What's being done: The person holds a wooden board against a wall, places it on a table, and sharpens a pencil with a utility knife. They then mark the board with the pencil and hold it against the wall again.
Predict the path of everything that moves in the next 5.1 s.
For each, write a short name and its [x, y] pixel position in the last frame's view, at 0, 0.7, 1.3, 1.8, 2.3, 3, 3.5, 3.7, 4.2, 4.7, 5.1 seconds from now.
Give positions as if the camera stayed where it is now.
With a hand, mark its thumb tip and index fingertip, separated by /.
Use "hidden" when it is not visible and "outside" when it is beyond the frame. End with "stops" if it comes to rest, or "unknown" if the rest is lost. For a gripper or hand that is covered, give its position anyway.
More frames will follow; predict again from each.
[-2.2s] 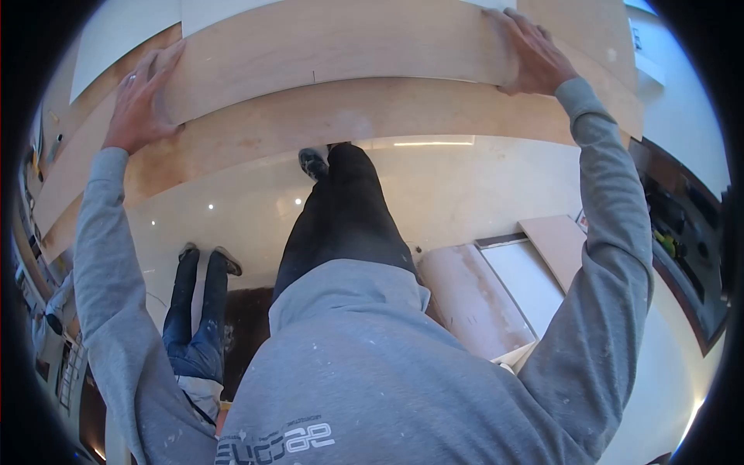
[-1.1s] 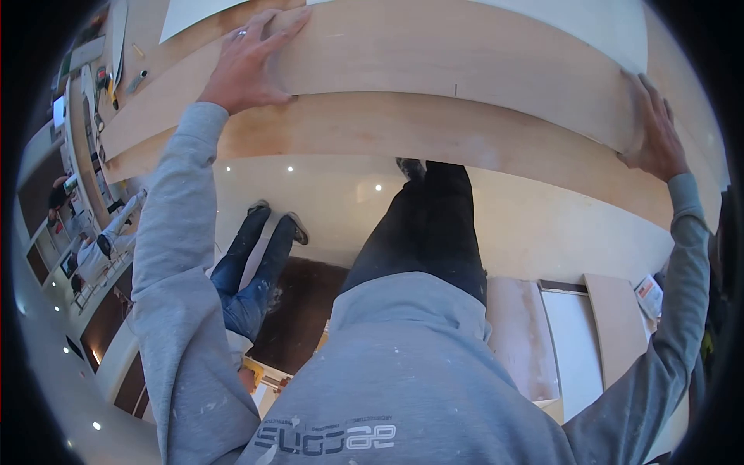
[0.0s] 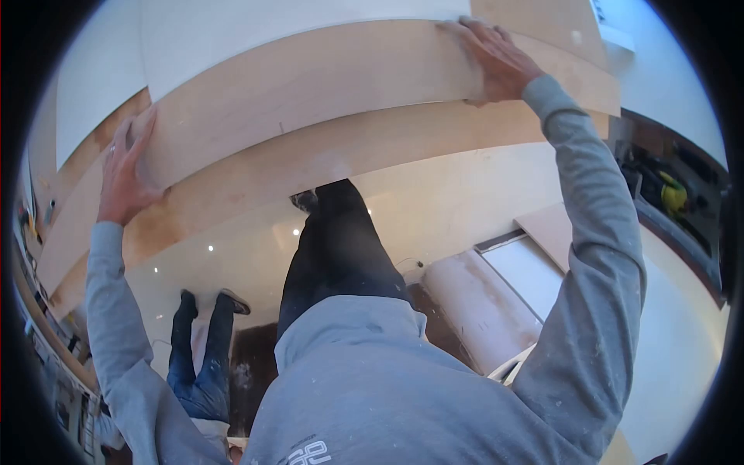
long plywood board: [291, 84] [250, 99] [198, 123] stops
yellow pencil: [44, 179] [44, 179] [44, 179] [44, 179] [44, 179] [44, 179] [44, 179] [44, 179] [42, 187] [41, 196] [107, 273]
left hand: [155, 187]/[153, 111] [161, 191]/[159, 107] [168, 186]/[172, 116] [198, 132]/[205, 108] [219, 120]/[231, 94] [222, 126]/[228, 100] [117, 265]/[111, 255] [90, 280]/[93, 280] [56, 170]/[58, 175] [33, 187]/[41, 187] [108, 284]/[117, 268]
right hand: [473, 94]/[446, 22] [470, 95]/[448, 26] [600, 340]/[603, 319] unknown

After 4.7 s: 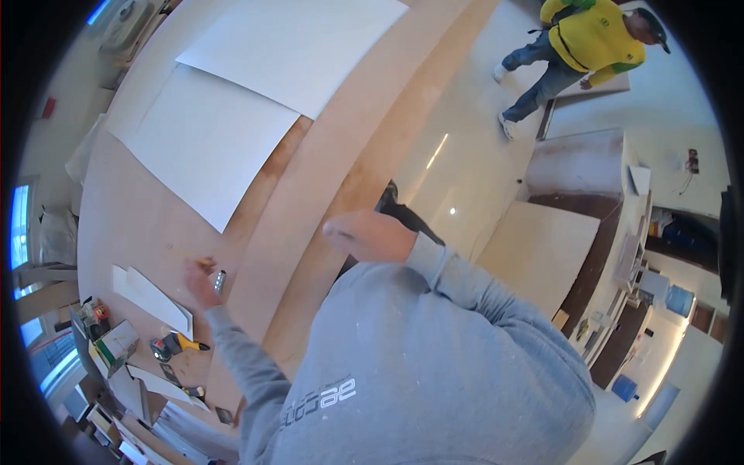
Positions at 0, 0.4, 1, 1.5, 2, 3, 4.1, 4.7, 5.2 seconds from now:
yellow pencil: [206, 263] [350, 202] [351, 52] [264, 283] [243, 316] [214, 369] [353, 198] [433, 185] [474, 186]
yellow and black utility knife: [194, 393] [194, 393] [194, 393] [194, 393] [194, 393] [199, 360] [380, 155] [461, 168] [521, 181]
left hand: [192, 257]/[203, 255] [351, 215]/[353, 204] [351, 173]/[340, 166] [257, 276]/[261, 263] [202, 386]/[202, 393] [217, 370]/[207, 354] [340, 176]/[356, 166] [430, 173]/[439, 178] [479, 180]/[480, 181]
right hand: [332, 240]/[329, 232] [352, 186]/[348, 188] [374, 44]/[362, 46] [300, 211]/[288, 213] [318, 196]/[316, 192] [241, 301]/[232, 289] [372, 173]/[367, 153] [446, 178]/[447, 162] [505, 178]/[505, 172]

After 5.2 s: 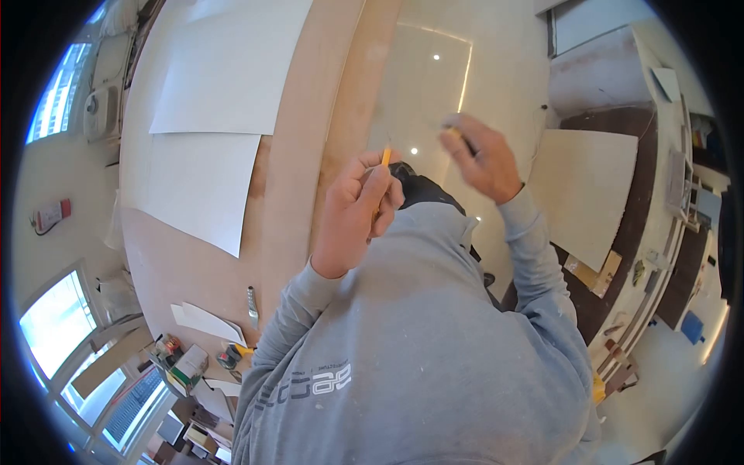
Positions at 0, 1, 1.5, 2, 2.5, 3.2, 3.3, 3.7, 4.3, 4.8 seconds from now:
yellow pencil: [382, 172] [371, 181] [349, 194] [332, 186] [328, 180] [324, 189] [324, 190] [320, 181] [323, 185] [323, 197]
yellow and black utility knife: [458, 137] [470, 112] [380, 158] [370, 144] [373, 147] [351, 153] [352, 155] [368, 133] [405, 106] [353, 157]
left hand: [380, 166]/[397, 159] [369, 169]/[383, 163] [345, 166]/[361, 168] [325, 164]/[346, 160] [321, 167]/[339, 169] [315, 164]/[335, 164] [315, 165]/[335, 166] [312, 163]/[334, 162] [316, 172]/[338, 172] [315, 168]/[335, 166]
right hand: [441, 138]/[447, 128] [450, 113]/[455, 109] [367, 170]/[372, 150] [357, 154]/[364, 138] [355, 150]/[362, 137] [339, 166]/[345, 148] [339, 166]/[347, 149] [354, 140]/[362, 127] [382, 105]/[391, 100] [339, 169]/[347, 152]

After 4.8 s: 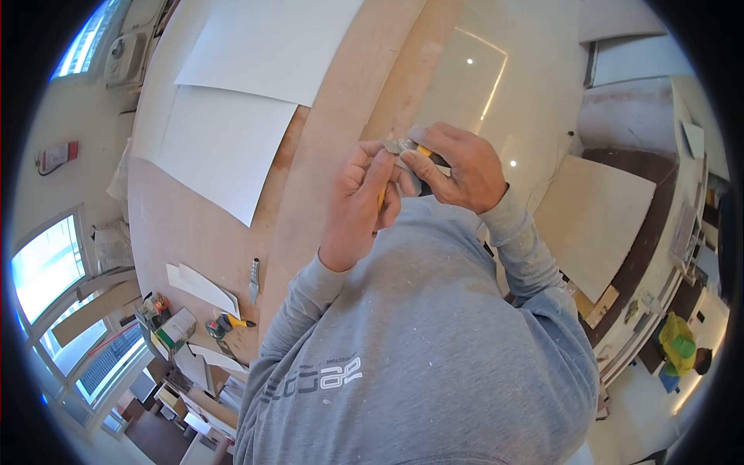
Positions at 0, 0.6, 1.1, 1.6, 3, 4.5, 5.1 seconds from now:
yellow and black utility knife: [423, 150] [490, 108] [429, 151] [466, 122] [430, 158] [421, 152] [462, 121]
left hand: [384, 153]/[401, 155] [387, 154]/[405, 159] [387, 152]/[406, 156] [382, 148]/[402, 154] [385, 158]/[405, 161] [374, 151]/[395, 148] [380, 157]/[393, 131]
right hand: [406, 159]/[414, 143] [467, 98]/[471, 94] [410, 160]/[420, 144] [449, 116]/[456, 108] [412, 168]/[421, 150] [406, 160]/[414, 145] [443, 118]/[448, 114]

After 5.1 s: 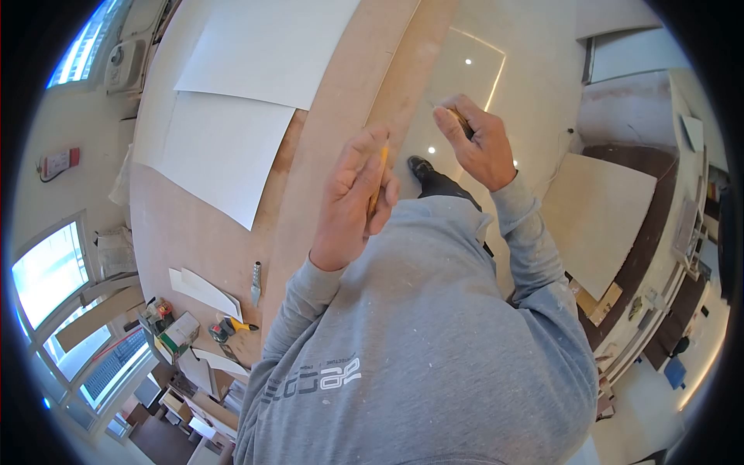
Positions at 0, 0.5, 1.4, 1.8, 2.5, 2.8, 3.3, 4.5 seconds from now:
yellow pencil: [378, 178] [394, 169] [382, 165] [355, 153] [343, 158] [307, 181] [295, 223] [364, 377]
yellow and black utility knife: [456, 119] [443, 143] [467, 159] [409, 180] [358, 142] [317, 170] [288, 213] [362, 388]
left hand: [373, 156]/[386, 131] [391, 167]/[388, 138] [401, 166]/[401, 150] [385, 151]/[390, 153] [355, 159]/[347, 144] [322, 182]/[314, 180] [301, 211]/[304, 218] [360, 380]/[364, 367]
right hand: [436, 116]/[441, 113] [412, 151]/[410, 140] [454, 157]/[449, 140] [404, 181]/[387, 176] [365, 121]/[346, 144] [320, 159]/[315, 176] [288, 215]/[308, 216] [371, 386]/[355, 390]

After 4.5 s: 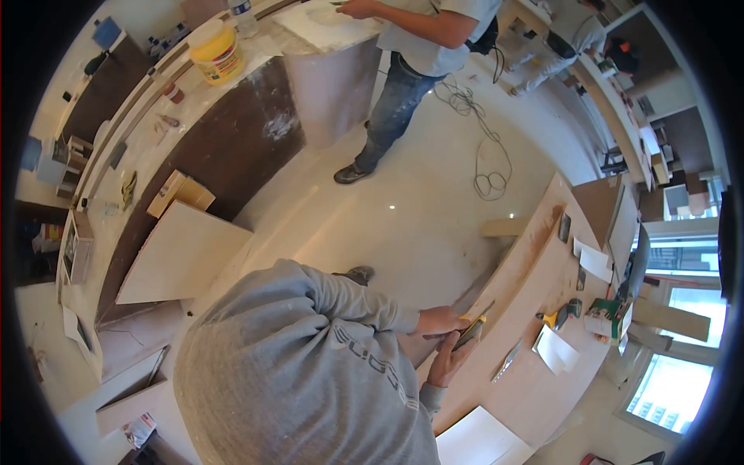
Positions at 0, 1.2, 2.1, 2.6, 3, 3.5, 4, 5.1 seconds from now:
yellow pencil: [465, 321] [380, 420] [292, 425] [289, 414] [288, 423] [280, 442] [274, 438] [249, 431]
yellow and black utility knife: [472, 330] [390, 428] [309, 421] [283, 442] [282, 450] [290, 453] [306, 426] [297, 453]
left hand: [470, 324]/[457, 335] [385, 426]/[375, 429] [295, 428]/[293, 435] [293, 418]/[289, 418] [289, 430]/[289, 420] [280, 450]/[284, 443] [275, 445]/[278, 440] [246, 436]/[262, 433]
right hand: [461, 334]/[481, 322] [381, 434]/[388, 423] [307, 433]/[311, 429] [276, 443]/[294, 439] [276, 448]/[290, 449] [298, 449]/[309, 446] [301, 419]/[288, 415] [296, 454]/[288, 445]

